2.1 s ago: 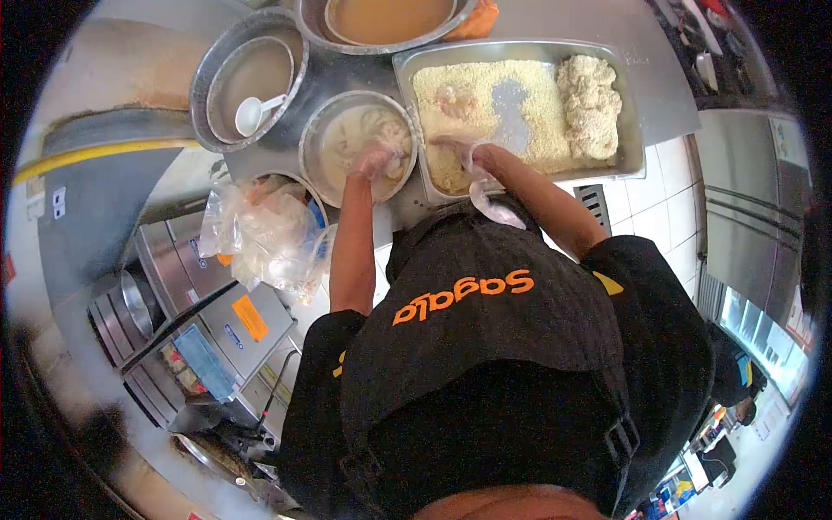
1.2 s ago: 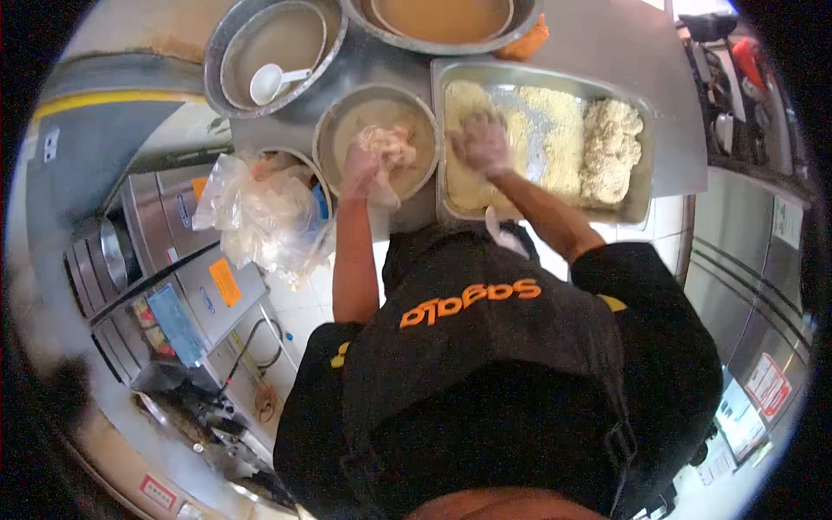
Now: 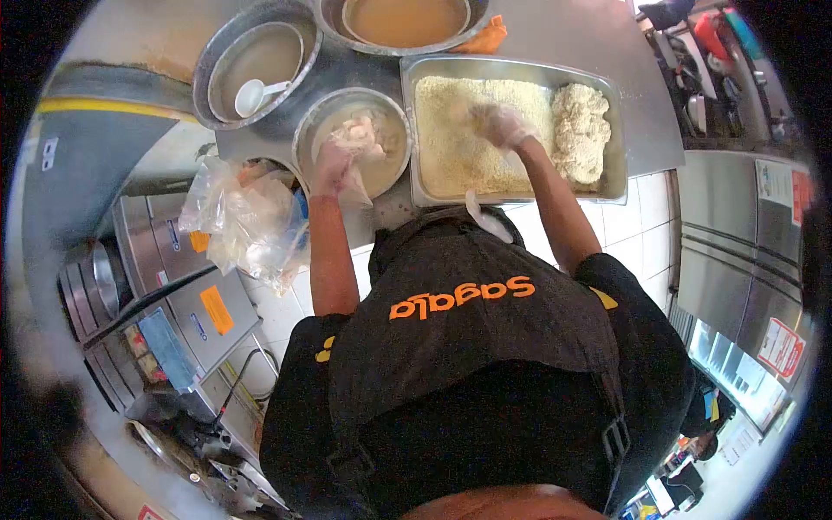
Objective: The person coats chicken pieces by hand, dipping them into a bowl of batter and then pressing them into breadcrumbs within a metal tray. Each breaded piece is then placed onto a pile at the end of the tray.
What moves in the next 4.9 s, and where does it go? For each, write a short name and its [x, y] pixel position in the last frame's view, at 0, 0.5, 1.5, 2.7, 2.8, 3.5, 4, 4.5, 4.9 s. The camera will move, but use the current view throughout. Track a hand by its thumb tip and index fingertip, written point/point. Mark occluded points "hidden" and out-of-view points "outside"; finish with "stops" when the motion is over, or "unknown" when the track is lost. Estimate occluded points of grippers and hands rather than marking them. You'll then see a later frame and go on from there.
chicken piece: [484, 120] [461, 105] [458, 110] [471, 116] [473, 107] [534, 105] [589, 130] [582, 131] [582, 131]
chicken piece: [358, 135] [350, 138] [348, 145] [343, 144] [339, 141] [330, 145] [333, 153] [343, 140] [386, 117]
left hand: [366, 139]/[367, 128] [346, 130]/[354, 126] [345, 136]/[352, 135] [339, 157]/[335, 147] [335, 156]/[330, 147] [336, 159]/[336, 145] [326, 161]/[326, 149] [345, 149]/[345, 138] [388, 125]/[388, 117]
right hand: [472, 123]/[477, 113] [430, 154]/[425, 149] [456, 124]/[451, 116] [462, 125]/[470, 119] [472, 116]/[480, 111] [540, 114]/[545, 110] [587, 115]/[590, 118] [435, 116]/[429, 112] [479, 125]/[472, 120]

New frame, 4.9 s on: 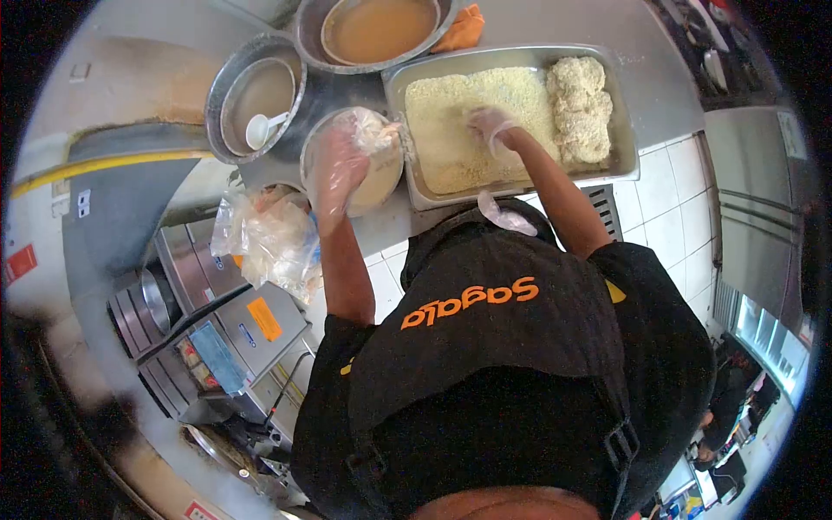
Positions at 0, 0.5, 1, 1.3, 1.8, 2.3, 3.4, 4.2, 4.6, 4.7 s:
chicken piece: [374, 131] [448, 129] [448, 129] [448, 129] [448, 129] hidden [442, 118] [440, 125] [446, 115] [446, 116]
left hand: [361, 146]/[361, 138] [420, 138]/[421, 123] [370, 160]/[354, 155] [388, 168]/[382, 165] [385, 166]/[384, 166] [382, 160]/[383, 153] [364, 162]/[362, 160] [378, 163]/[365, 159] [379, 165]/[374, 164] [378, 158]/[373, 160]
right hand: [470, 121]/[464, 116] [507, 111]/[508, 107] [496, 119]/[497, 119] [489, 162]/[486, 156] [426, 155]/[427, 156] [429, 95]/[428, 87] [423, 130]/[433, 120] [421, 127]/[437, 113] [423, 115]/[441, 108] [425, 109]/[442, 101]

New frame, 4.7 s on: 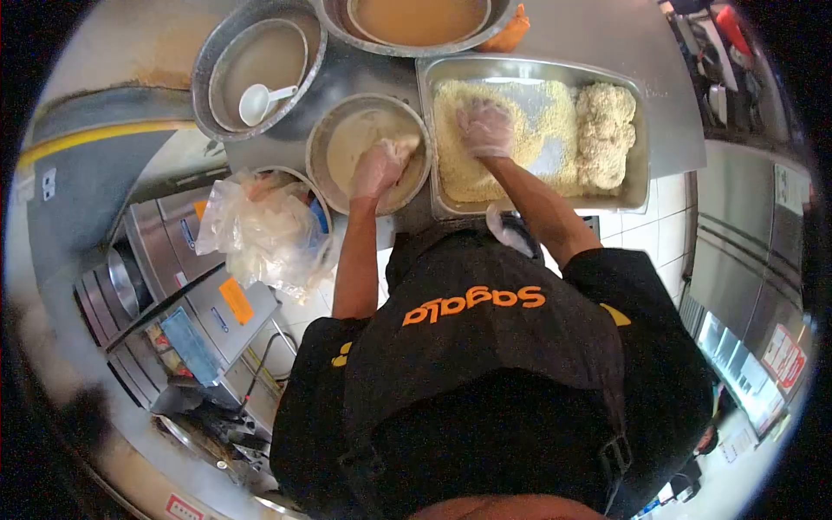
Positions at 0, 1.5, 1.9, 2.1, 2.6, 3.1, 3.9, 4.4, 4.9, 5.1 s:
chicken piece: [478, 121] [496, 109] [486, 106] [491, 99] [484, 121] [504, 131] [495, 94] [502, 124] [622, 133] [627, 138]
chicken piece: [399, 147] [373, 142] [374, 149] [377, 150] [370, 154] [373, 148] [372, 152] [372, 146] [360, 144] [356, 140]
left hand: [401, 156]/[392, 156] [369, 155]/[370, 152] [380, 150]/[384, 137] [376, 152]/[379, 141] [367, 147]/[377, 148] [366, 158]/[371, 148] [375, 168]/[377, 153] [377, 158]/[375, 142] [364, 160]/[362, 147] [347, 172]/[344, 161]
right hand: [460, 111]/[478, 103] [454, 156]/[451, 157] [475, 115]/[482, 110] [487, 102]/[489, 98] [485, 132]/[488, 124] [505, 151]/[505, 136] [494, 100]/[500, 99] [498, 129]/[506, 120] [611, 129]/[618, 115] [634, 132]/[632, 121]

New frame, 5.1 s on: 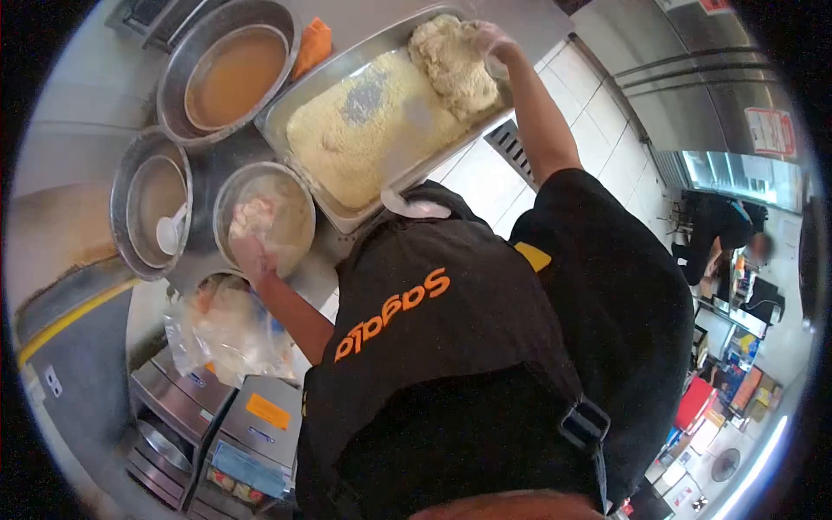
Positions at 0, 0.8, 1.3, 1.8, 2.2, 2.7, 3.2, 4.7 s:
chicken piece: [255, 216] [251, 221] [244, 213] [312, 123] [330, 130] [330, 130] [330, 130] [337, 125]
left hand: [259, 244]/[253, 238] [251, 235]/[249, 222] [242, 229]/[238, 214] [302, 134]/[305, 122] [262, 198]/[257, 193] [300, 214]/[301, 214] [289, 209]/[286, 193] [270, 232]/[266, 217]
right hand: [466, 40]/[459, 33] [309, 147]/[306, 129] [350, 120]/[355, 112] [384, 98]/[394, 98] [379, 110]/[380, 108] [362, 169]/[354, 166] [331, 159]/[323, 157] [324, 134]/[329, 123]

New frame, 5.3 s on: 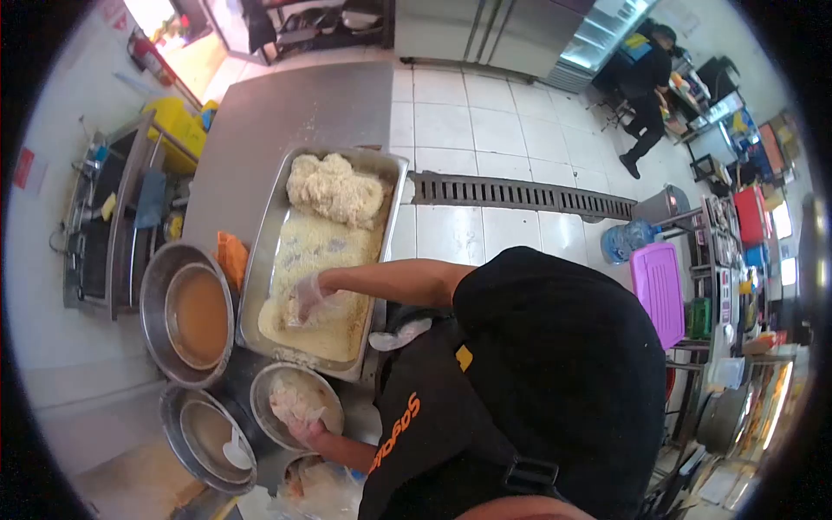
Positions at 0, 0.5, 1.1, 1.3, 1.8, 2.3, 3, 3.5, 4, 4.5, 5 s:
chicken piece: [294, 308] [300, 310] [285, 321] [302, 304] [291, 303] [297, 301] [345, 187] [323, 198] stops
chicken piece: [294, 402] [294, 399] [292, 400] [291, 401] [289, 405] [289, 407] [289, 417] [289, 411] [268, 378] [295, 336] [295, 336]
left hand: [308, 406]/[289, 404] [293, 408]/[286, 399] [297, 401]/[288, 395] [298, 410]/[288, 404] [298, 410]/[292, 404] [292, 415]/[285, 409] [291, 426]/[281, 421] [292, 431]/[281, 422] [265, 394]/[256, 384] [274, 385]/[267, 380] [306, 392]/[301, 397]
right hand: [304, 324]/[295, 309] [313, 297]/[310, 293] [324, 333]/[326, 329] [304, 311]/[306, 306] [294, 302]/[296, 300] [304, 310]/[307, 298] [340, 176]/[342, 169] [307, 336]/[303, 329] [300, 303]/[298, 300] [303, 269]/[304, 264] [328, 334]/[333, 326]

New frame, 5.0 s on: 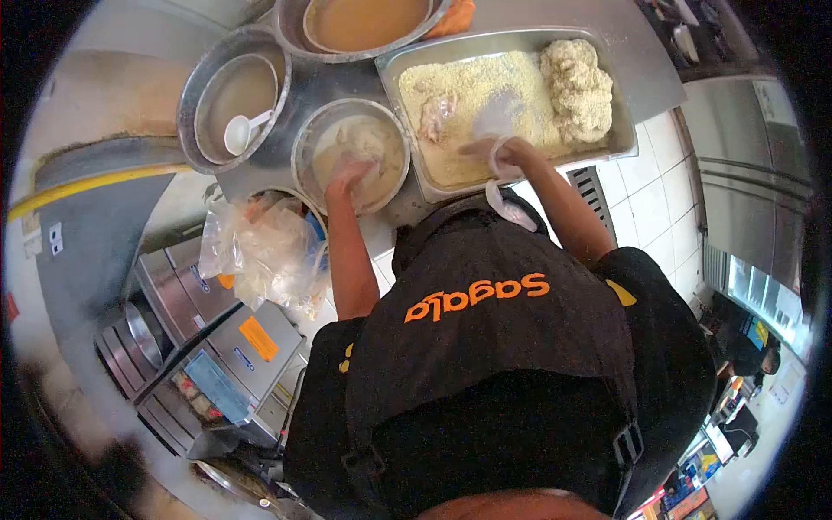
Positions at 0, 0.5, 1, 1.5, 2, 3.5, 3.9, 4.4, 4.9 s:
chicken piece: [437, 116] [439, 114] [442, 112] [444, 110] [456, 127] [460, 94] [469, 85] [524, 80] [579, 55]
chicken piece: [364, 143] [376, 141] [371, 140] [354, 143] [356, 151] [357, 149] [352, 151] stops
left hand: [375, 159]/[361, 156] [388, 164]/[382, 163] [381, 148]/[379, 142] [357, 145]/[356, 141] [355, 162]/[353, 149] [357, 161]/[354, 152] [358, 158]/[355, 148] [351, 160]/[351, 151] [349, 165]/[347, 153]
right hand: [461, 150]/[465, 149] [445, 121]/[438, 121] [403, 94]/[412, 90] [424, 110]/[434, 103] [447, 136]/[448, 115] [454, 102]/[461, 99] [458, 87]/[465, 83] [509, 84]/[511, 80] [587, 46]/[587, 44]

